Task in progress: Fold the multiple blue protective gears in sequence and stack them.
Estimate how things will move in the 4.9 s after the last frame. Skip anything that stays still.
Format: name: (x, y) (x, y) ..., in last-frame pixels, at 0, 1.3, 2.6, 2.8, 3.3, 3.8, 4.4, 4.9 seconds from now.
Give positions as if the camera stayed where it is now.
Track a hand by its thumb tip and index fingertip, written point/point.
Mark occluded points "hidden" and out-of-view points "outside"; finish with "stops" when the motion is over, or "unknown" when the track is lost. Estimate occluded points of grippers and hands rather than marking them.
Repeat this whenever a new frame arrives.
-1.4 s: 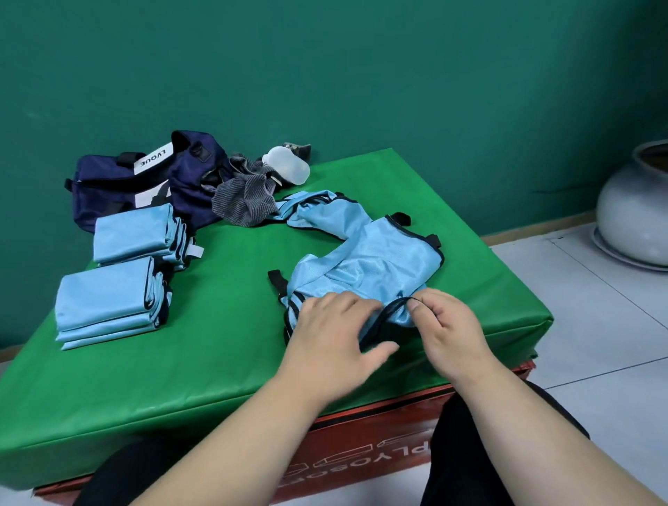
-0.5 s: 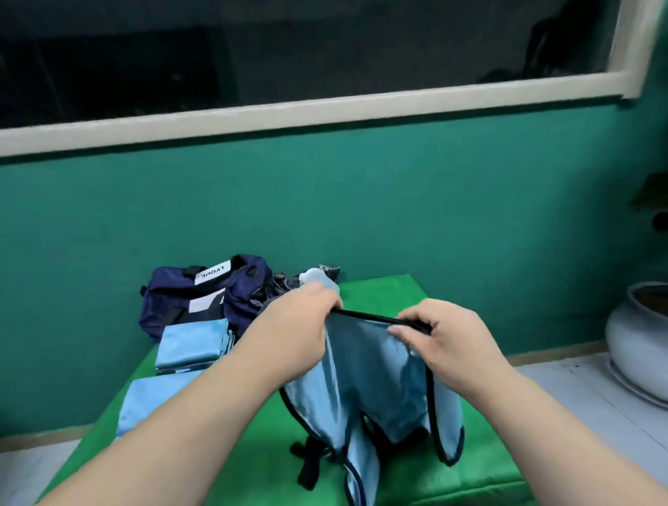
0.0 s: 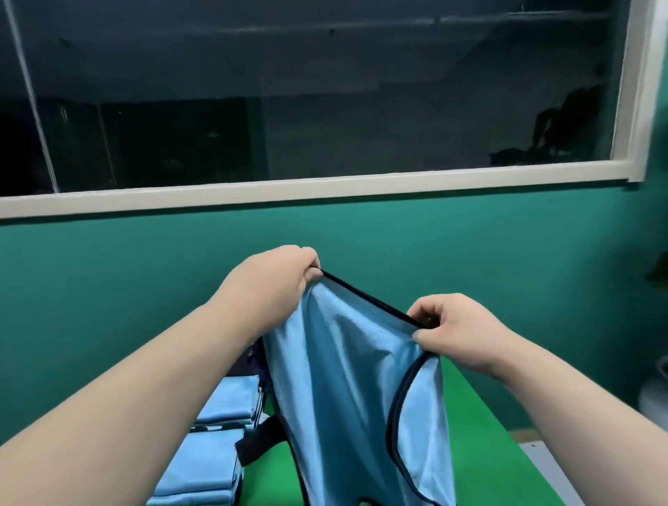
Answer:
light blue vest with black trim: (355, 402) (368, 365) (378, 379) (373, 487) outside outside stops
left hand: (313, 264)/(311, 274) (243, 266)/(246, 264) (237, 390)/(240, 386) (229, 487)/(235, 483) (247, 474)/(248, 474) (288, 417)/(293, 417) outside outside
right hand: (423, 338)/(409, 338) (498, 245)/(496, 243) (511, 353)/(516, 349) (528, 454)/(530, 436) (482, 453)/(484, 450) (443, 418)/(443, 420) outside/(476, 502) outside

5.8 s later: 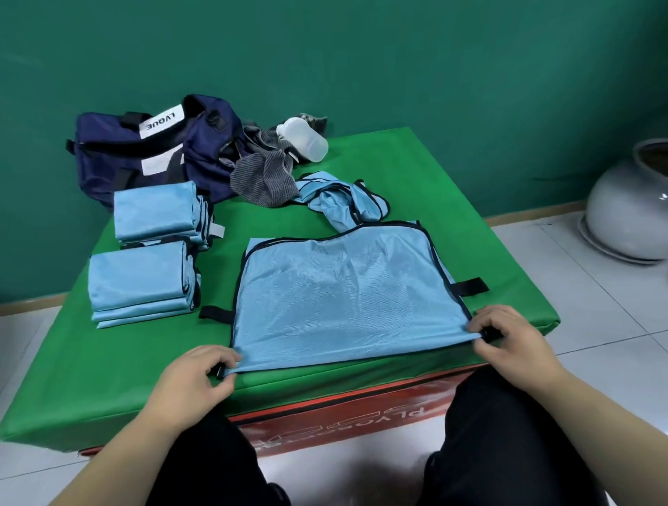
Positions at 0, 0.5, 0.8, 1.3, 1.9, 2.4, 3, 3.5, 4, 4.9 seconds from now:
light blue vest with black trim: (347, 299) (347, 300) (350, 311) (343, 291) (338, 294) (330, 292) (261, 106) (278, 220) (297, 298) (305, 304)
left hand: (233, 381)/(235, 373) (223, 379)/(231, 368) (200, 376)/(208, 364) (244, 265)/(242, 258) (250, 335)/(247, 311) (267, 333)/(248, 312) (189, 45)/outside (246, 270)/(249, 226) (266, 354)/(276, 322) (268, 282)/(262, 266)
right hand: (478, 345)/(470, 335) (484, 348)/(479, 344) (505, 341)/(504, 340) (438, 249)/(434, 242) (298, 269)/(285, 263) (264, 271)/(252, 276) outside (331, 240)/(315, 218) (347, 332)/(333, 319) (330, 264)/(328, 267)

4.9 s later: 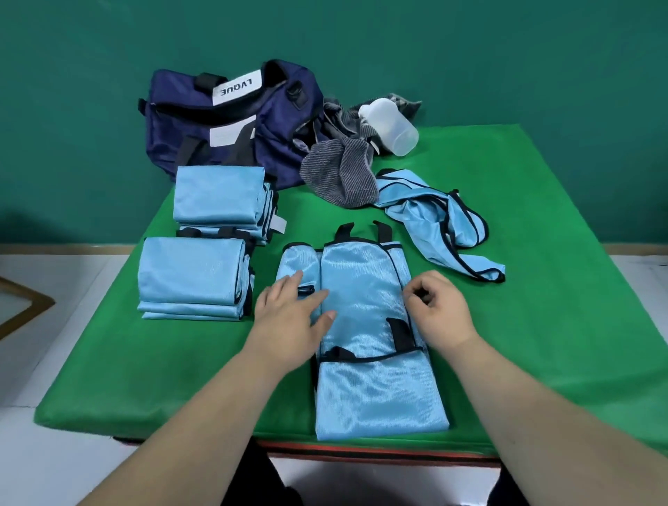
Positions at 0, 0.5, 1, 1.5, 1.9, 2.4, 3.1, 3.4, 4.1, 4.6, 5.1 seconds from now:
light blue vest with black trim: (367, 336) (375, 333) (374, 343) (374, 340) (372, 338) (373, 329) (363, 300) (363, 302) (364, 307) stops
left hand: (332, 308)/(326, 283) (381, 297)/(376, 249) (392, 305)/(411, 280) (325, 387)/(343, 369) (338, 385)/(343, 362) (333, 330)/(341, 315) (322, 269)/(326, 233) (322, 270)/(333, 231) (336, 251)/(346, 238) (326, 250)/(339, 231) (321, 252)/(334, 238)
right hand: (407, 296)/(406, 301) (411, 296)/(409, 300) (413, 295)/(411, 301) (421, 350)/(434, 342) (425, 374)/(421, 370) (425, 320)/(425, 311) (389, 265)/(393, 242) (387, 272)/(390, 241) (387, 275)/(386, 246) (388, 270)/(390, 243) (391, 264)/(387, 246)

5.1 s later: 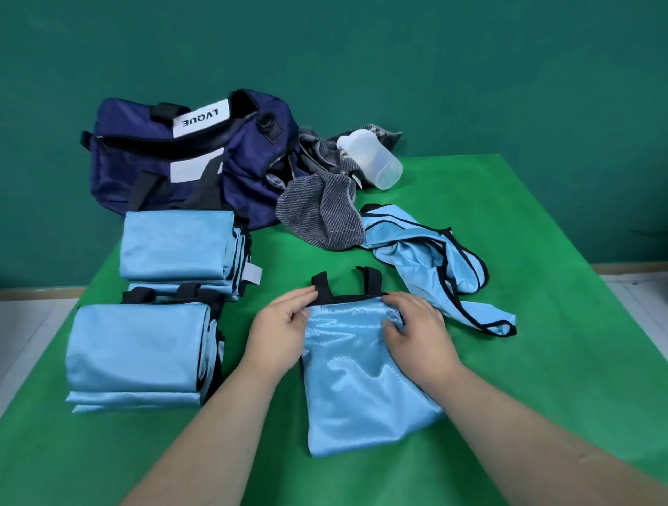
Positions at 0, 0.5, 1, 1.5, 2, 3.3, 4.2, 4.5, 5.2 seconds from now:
light blue vest with black trim: (360, 373) (365, 403) (368, 399) (371, 404) (376, 407) (387, 404) (374, 411) (378, 411) (267, 475)
left hand: (304, 308)/(318, 290) (360, 395)/(356, 342) (359, 408)/(354, 342) (364, 480)/(354, 402) outside/(364, 458) (360, 435)/(356, 395) (343, 431)/(332, 384) (345, 428)/(329, 382) (191, 496)/(189, 447)
right hand: (386, 320)/(380, 296) (362, 387)/(362, 331) (370, 400)/(380, 328) (423, 437)/(405, 380) (446, 454)/(439, 444) (403, 349)/(431, 346) (415, 390)/(402, 357) (424, 403)/(413, 366) (331, 466)/(326, 437)

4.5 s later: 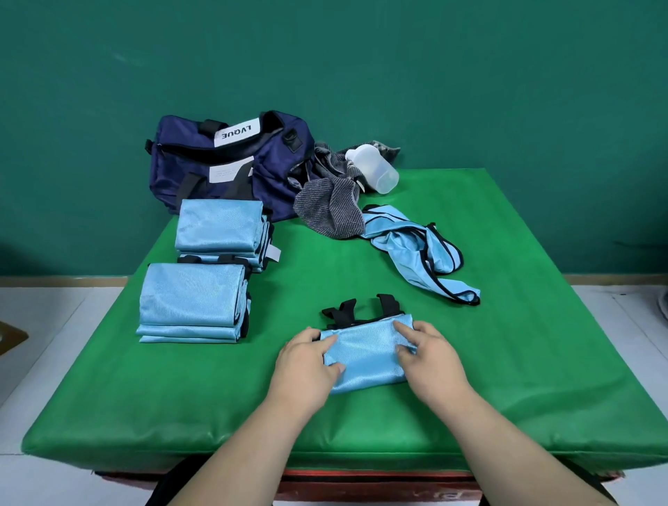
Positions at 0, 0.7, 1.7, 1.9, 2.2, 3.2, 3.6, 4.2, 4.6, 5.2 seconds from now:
light blue vest with black trim: (367, 353) (285, 367) (199, 291) (198, 289) (189, 286) stops
light blue vest with black trim: (417, 250) (417, 250) (417, 250) (417, 250) (417, 250) (425, 261) (464, 319) (449, 325) (476, 327) (510, 286)
left hand: (341, 359)/(331, 330) (235, 374)/(238, 337) (164, 291)/(170, 267) (161, 290)/(168, 265) (165, 285)/(168, 253) (394, 286)/(402, 274) (420, 332)/(419, 298) (408, 313)/(399, 283) (419, 321)/(407, 300) (422, 225)/(426, 229)
right hand: (402, 345)/(396, 321) (329, 366)/(327, 341) (235, 292)/(222, 272) (235, 291)/(223, 271) (221, 274)/(215, 252) (449, 290)/(425, 279) (496, 350)/(480, 345) (474, 294)/(468, 275) (511, 273)/(501, 272) outside

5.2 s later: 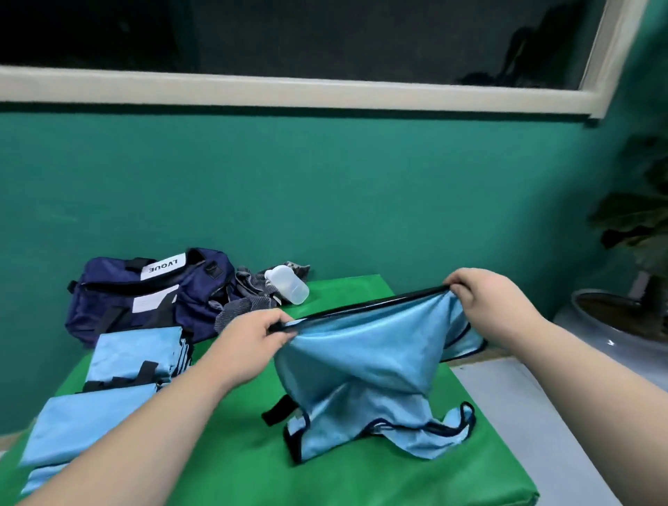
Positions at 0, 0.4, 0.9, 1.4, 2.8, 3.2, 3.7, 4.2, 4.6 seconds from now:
light blue vest with black trim: (371, 370) (324, 392) (276, 416) (269, 417) (288, 285) (271, 302) (281, 235) (294, 192) (301, 427)
left hand: (293, 333)/(293, 337) (230, 267)/(204, 273) (157, 246)/(141, 260) (143, 260)/(128, 275) (91, 151)/(69, 145) (105, 206)/(103, 208) (166, 138)/(161, 136) (112, 161)/(106, 156) (107, 459)/(101, 441)
right hand: (455, 284)/(446, 286) (436, 265)/(425, 264) (410, 360)/(395, 359) (386, 358)/(374, 366) (442, 143)/(438, 139) (415, 198)/(413, 196) (375, 138)/(372, 138) (456, 132)/(453, 126) (466, 351)/(464, 353)

